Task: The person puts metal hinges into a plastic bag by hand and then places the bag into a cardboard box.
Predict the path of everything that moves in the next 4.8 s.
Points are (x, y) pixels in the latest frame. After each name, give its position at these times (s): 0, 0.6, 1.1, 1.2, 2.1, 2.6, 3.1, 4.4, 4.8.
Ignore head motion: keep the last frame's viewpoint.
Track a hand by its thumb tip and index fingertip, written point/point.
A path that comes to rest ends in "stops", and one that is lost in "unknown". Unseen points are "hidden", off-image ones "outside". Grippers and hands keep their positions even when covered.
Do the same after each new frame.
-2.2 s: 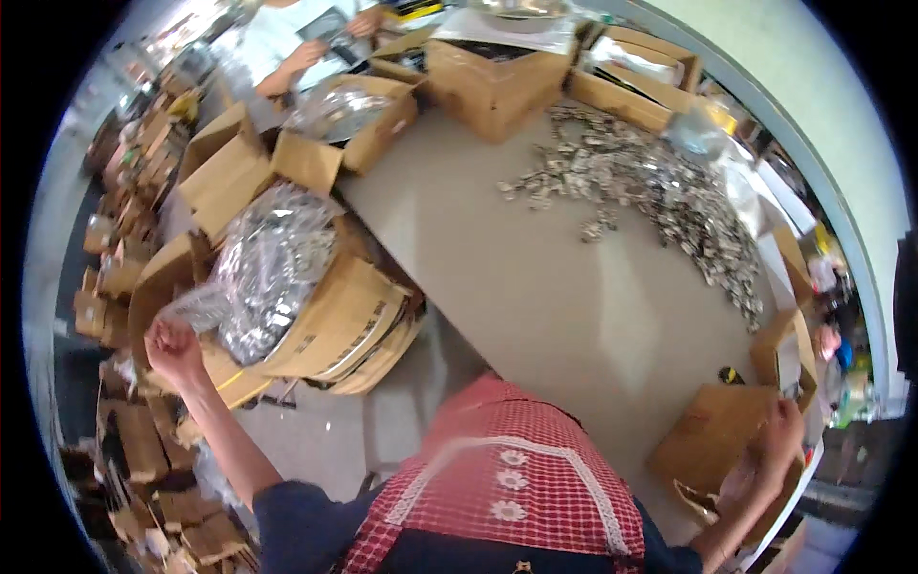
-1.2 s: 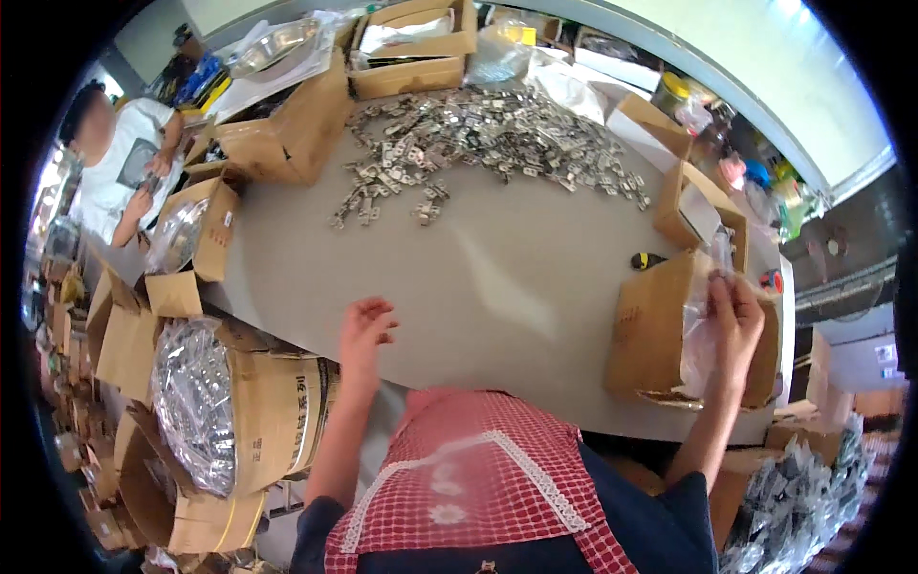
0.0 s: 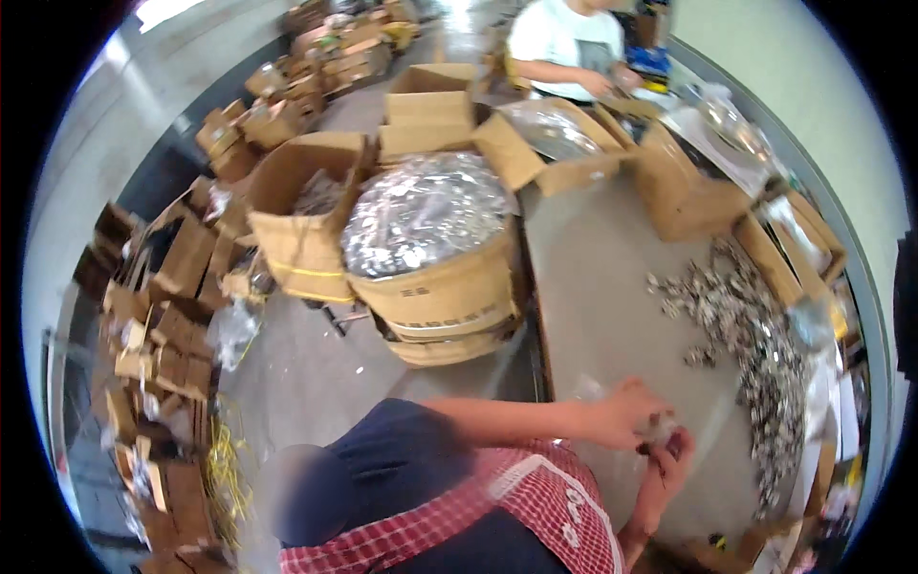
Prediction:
clear zip plastic bag: (631, 412) (611, 384) (636, 415) (606, 409) (672, 417) (668, 390) (664, 367) (662, 432) (658, 411)
metal hinge: hidden hidden hidden hidden hidden hidden hidden (656, 461) (661, 418)
left hand: (642, 439)/(666, 416) (642, 420)/(651, 405) (635, 455)/(622, 459) (635, 455)/(622, 460) (629, 427)/(634, 416) (654, 385)/(653, 376) (642, 372)/(640, 363) (628, 445)/(630, 434) (631, 454)/(634, 443)
right hand: (651, 454)/(653, 447) (634, 446)/(631, 437) (637, 457)/(634, 454) (638, 457)/(632, 458) (675, 457)/(680, 448) (697, 446)/(710, 441) (746, 455)/(753, 459) (649, 480)/(641, 481) (646, 450)/(636, 450)

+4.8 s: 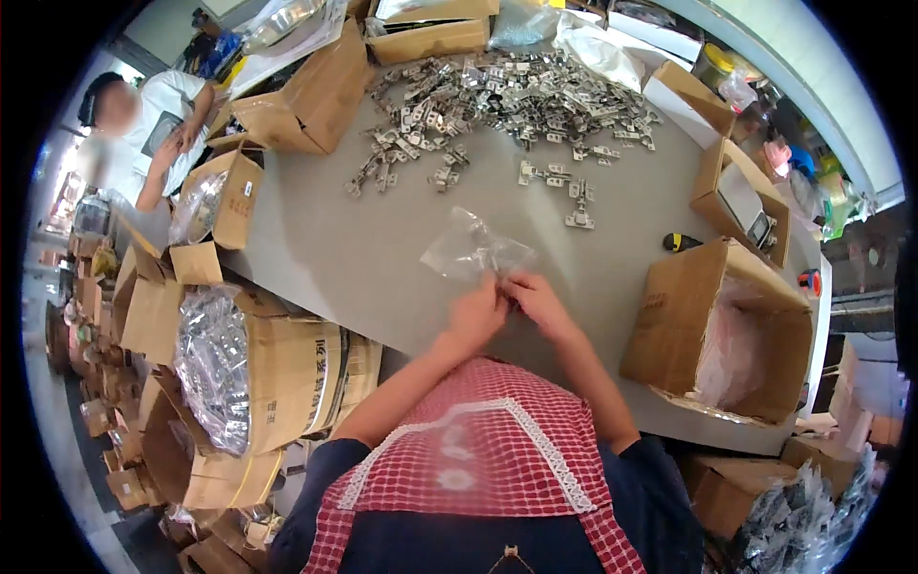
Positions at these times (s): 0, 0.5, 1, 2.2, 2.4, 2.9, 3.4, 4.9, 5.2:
metal hinge: (483, 250) (458, 233) (455, 232) (456, 234) (461, 231) (455, 225) (458, 225) hidden hidden
metal hinge: (579, 204) (579, 204) (581, 201) (505, 323) (483, 274) (459, 254) (462, 252) hidden hidden
metal hinge: (544, 175) (544, 175) (544, 175) (544, 175) (544, 175) (544, 175) (526, 234) (486, 268) hidden
left hand: (503, 298)/(494, 289) (481, 299)/(473, 286) (465, 297)/(456, 286) (463, 311)/(452, 308) (476, 313)/(466, 307) (464, 312)/(455, 305) (464, 314)/(455, 308) (489, 322)/(481, 316) (483, 319)/(483, 327)
right hand: (506, 282)/(502, 291) (491, 295)/(480, 285) (570, 225)/(579, 216) (533, 308)/(535, 310) (502, 301)/(498, 300) (523, 235)/(522, 233) (546, 234)/(547, 239) (495, 293)/(500, 298) (499, 301)/(501, 316)

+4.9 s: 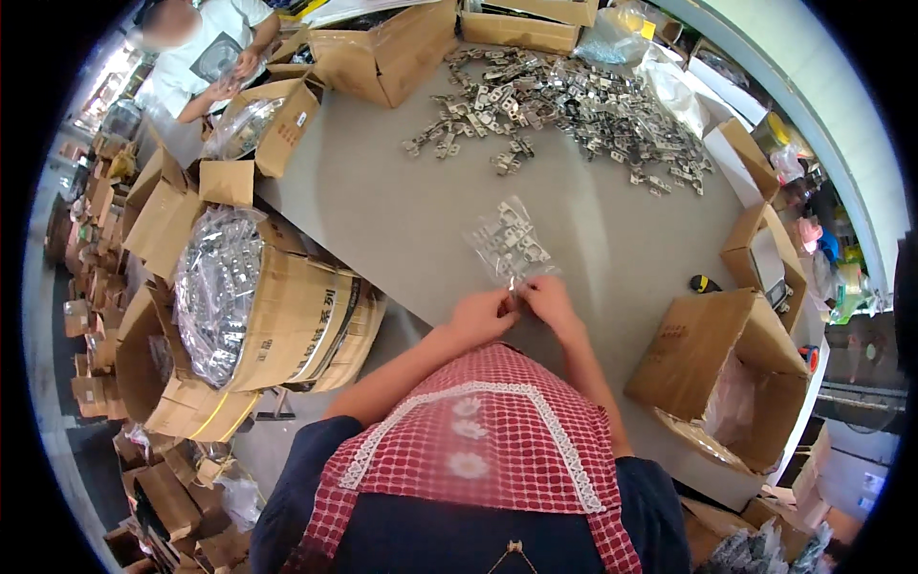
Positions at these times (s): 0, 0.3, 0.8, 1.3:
clear zip plastic bag: (509, 244) (509, 249) (511, 251) (488, 258)
left hand: (513, 312)/(505, 305) (507, 308)/(504, 316) (501, 307)/(501, 312) (461, 290)/(461, 299)
right hand: (522, 287)/(525, 293) (527, 295)/(525, 309) (511, 300)/(508, 310) (539, 279)/(543, 286)

